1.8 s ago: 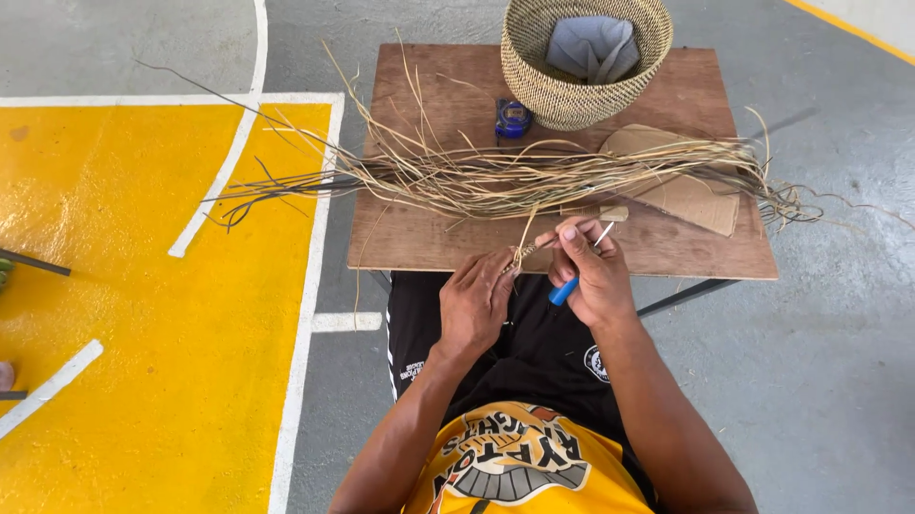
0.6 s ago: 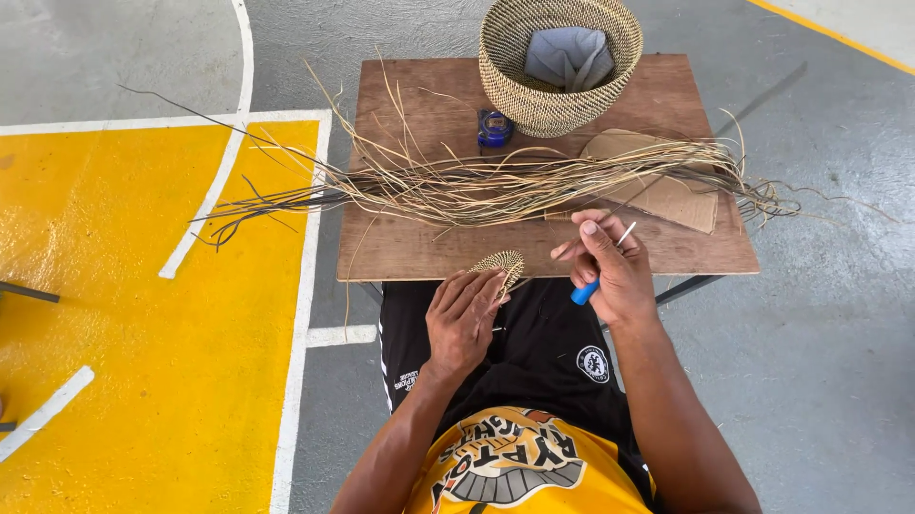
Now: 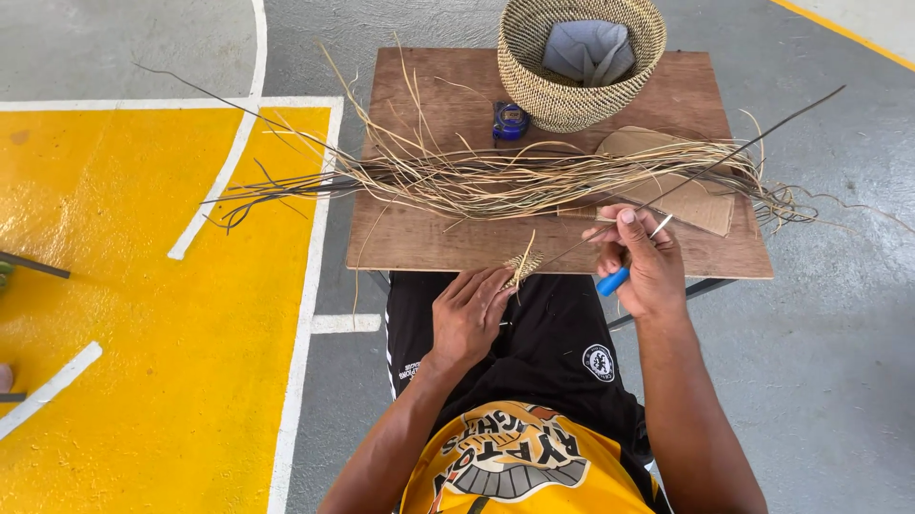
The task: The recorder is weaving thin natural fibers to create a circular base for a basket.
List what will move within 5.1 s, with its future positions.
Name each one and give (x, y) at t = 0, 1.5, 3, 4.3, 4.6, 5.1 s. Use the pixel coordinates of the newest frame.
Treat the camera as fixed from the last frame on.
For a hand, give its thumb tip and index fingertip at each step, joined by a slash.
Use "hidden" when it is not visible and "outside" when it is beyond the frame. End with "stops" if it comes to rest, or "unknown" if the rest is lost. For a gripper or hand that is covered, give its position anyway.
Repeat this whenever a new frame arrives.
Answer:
small round woven basket base: (518, 268) (508, 295) (517, 280) (522, 293) (522, 292) (503, 266)
blue-handled awl: (625, 270) (548, 234) hidden hidden hidden (547, 386)
left hand: (512, 289)/(508, 268) (519, 293)/(521, 281) (514, 277)/(515, 260) (526, 281)/(527, 263) (528, 281)/(527, 262) (495, 263)/(490, 256)
right hand: (627, 217)/(609, 217) (519, 278)/(544, 282) (595, 285)/(584, 267) (539, 276)/(541, 262) (540, 278)/(540, 264) (520, 341)/(520, 345)

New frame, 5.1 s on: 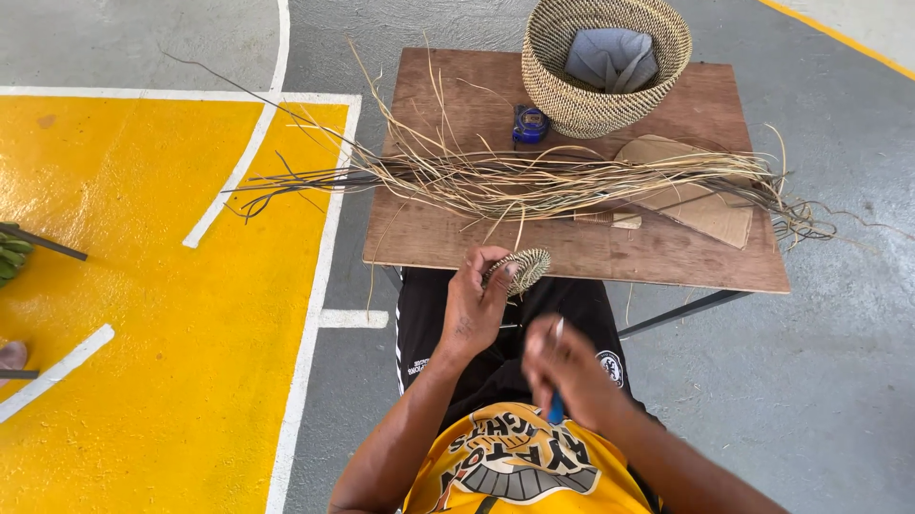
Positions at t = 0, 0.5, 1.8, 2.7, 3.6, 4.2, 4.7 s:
blue-handled awl: (556, 391) (538, 296) (528, 290) (535, 288) stops
left hand: (511, 266)/(506, 259) (509, 270)/(507, 260) (501, 272)/(500, 263) (504, 272)/(501, 261) (503, 274)/(499, 264) (506, 279)/(503, 264) (510, 285)/(510, 272)
right hand: (532, 345)/(531, 349) (538, 317)/(537, 278) (526, 308)/(523, 263) (533, 302)/(528, 262) stops

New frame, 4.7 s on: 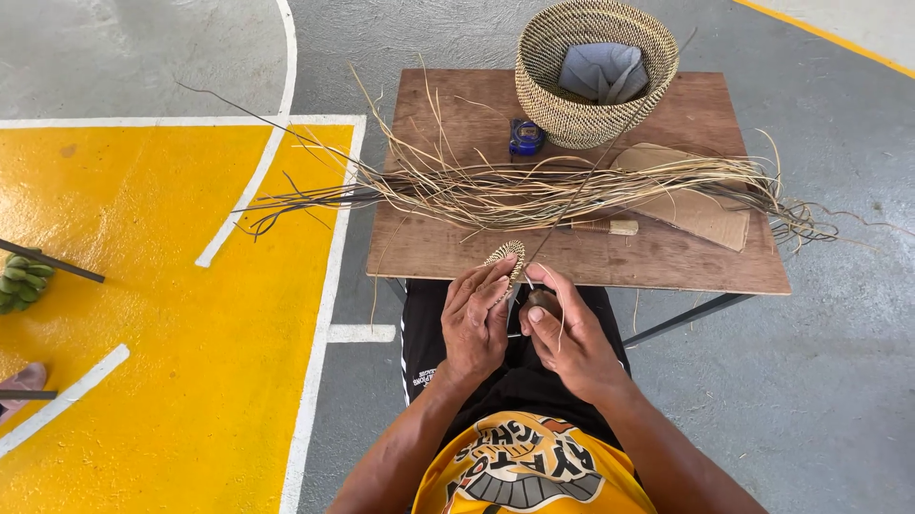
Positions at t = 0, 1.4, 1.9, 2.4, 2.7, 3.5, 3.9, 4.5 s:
small round woven basket base: (505, 264) (519, 301) (526, 300) (523, 305) (525, 305) (521, 306) (532, 308) (524, 304)
blue-handled awl: (535, 294) hidden hidden hidden hidden hidden (556, 291) (569, 273)
left hand: (507, 293)/(506, 280) (523, 307)/(521, 294) (519, 303)/(517, 290) (522, 294)/(521, 273) (524, 293)/(526, 276) (522, 301)/(523, 283) (532, 319)/(538, 302) (514, 300)/(514, 282)
right hand: (536, 310)/(527, 271) (534, 270)/(565, 287) (550, 266)/(550, 267) (544, 294)/(541, 279) (540, 291)/(540, 278) (545, 297)/(540, 284) (550, 304)/(537, 292) (551, 285)/(546, 270)

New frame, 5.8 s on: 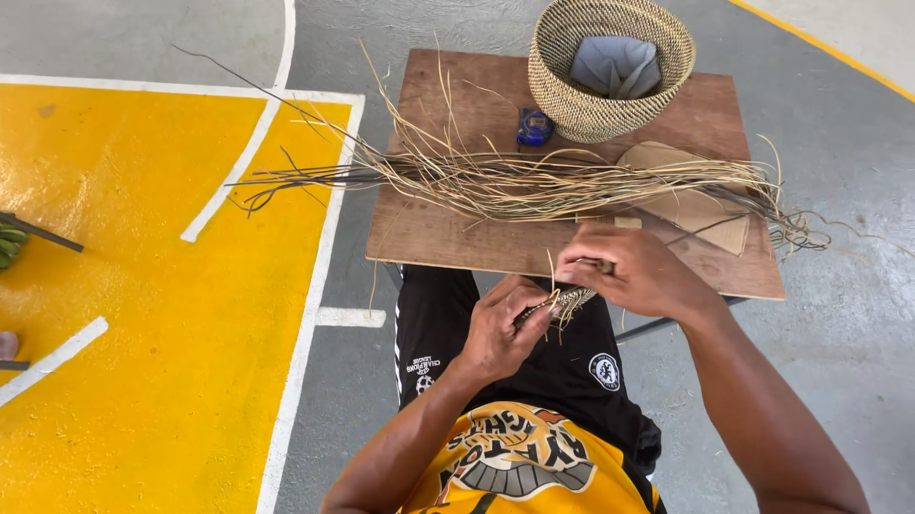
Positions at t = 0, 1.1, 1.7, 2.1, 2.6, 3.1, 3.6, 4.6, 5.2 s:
small round woven basket base: (559, 304) (548, 302) (538, 291) (534, 288) (536, 299) (534, 304) (548, 298) (536, 305) (539, 300)
left hand: (556, 311)/(548, 300) (548, 310)/(539, 299) (536, 298)/(532, 285) (528, 288)/(527, 265) (533, 290)/(530, 268) (532, 292)/(530, 268) (539, 306)/(544, 280) (534, 298)/(530, 285) (541, 304)/(531, 296)
right hand: (561, 279)/(559, 269) (540, 281)/(547, 277) (575, 200)/(606, 222) (582, 315)/(572, 306) (551, 277)/(556, 263) (542, 284)/(547, 270) (553, 275)/(544, 259) (558, 281)/(558, 263) (532, 246)/(566, 259)

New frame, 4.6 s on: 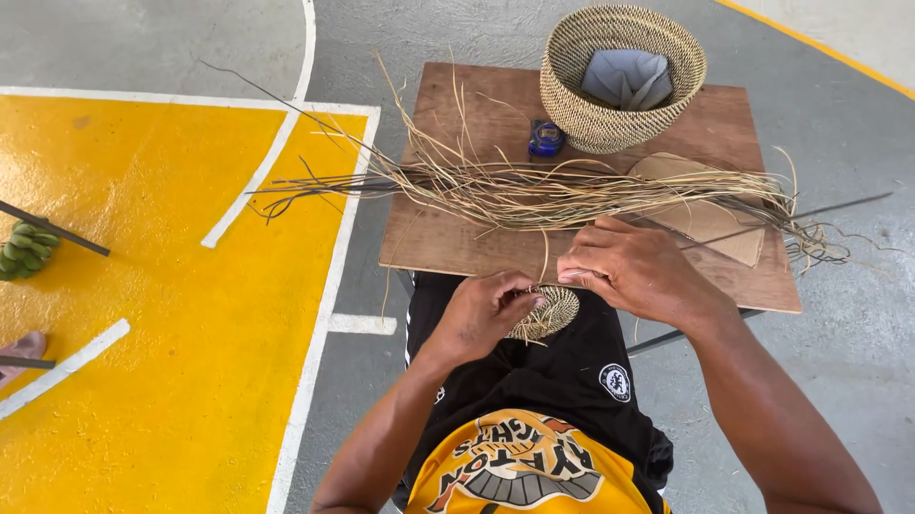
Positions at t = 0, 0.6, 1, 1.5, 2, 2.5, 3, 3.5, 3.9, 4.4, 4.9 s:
small round woven basket base: (542, 310) (545, 306) (535, 296) (527, 297) (537, 303) (533, 306) (531, 306) (543, 305) (543, 302) (534, 297) (531, 293)
left hand: (540, 303)/(536, 291) (546, 309)/(536, 302) (529, 296)/(526, 285) (530, 292)/(533, 271) (532, 289)/(530, 269) (531, 290)/(529, 270) (530, 294)/(530, 271) (538, 314)/(542, 291) (535, 301)/(536, 277) (526, 297)/(513, 257) (522, 293)/(526, 269)
right hand: (563, 286)/(564, 269) (537, 252)/(572, 265) (527, 245)/(546, 250) (556, 310)/(555, 296) (543, 273)/(549, 259) (541, 282)/(545, 269) (544, 289)/(545, 277) (559, 290)/(552, 287) (539, 273)/(534, 257) (539, 229)/(574, 252) (570, 330)/(554, 316)

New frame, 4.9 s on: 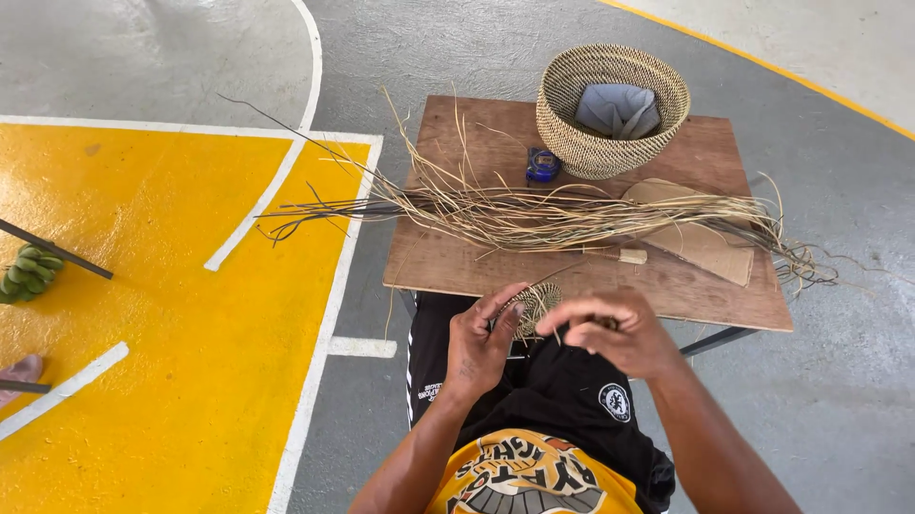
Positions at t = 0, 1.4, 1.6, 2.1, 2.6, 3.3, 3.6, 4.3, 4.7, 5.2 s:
blue-handled awl: hidden hidden hidden hidden (561, 301) hidden hidden hidden hidden (570, 346)
left hand: (521, 308)/(525, 285) (524, 307)/(529, 284) (525, 308)/(528, 284) (524, 311)/(527, 285) (525, 322)/(532, 308) (521, 319)/(520, 308) (517, 319)/(517, 307) (511, 311)/(505, 301) (527, 325)/(518, 318) (527, 324)/(524, 314)
right hand: (569, 343)/(553, 330) (533, 307)/(537, 294) (533, 303)/(539, 292) (535, 307)/(540, 298) (550, 310)/(540, 300) (533, 283)/(572, 291) (540, 267)/(567, 279) (553, 291)/(550, 279) (548, 296)/(544, 279) (549, 301)/(542, 284)

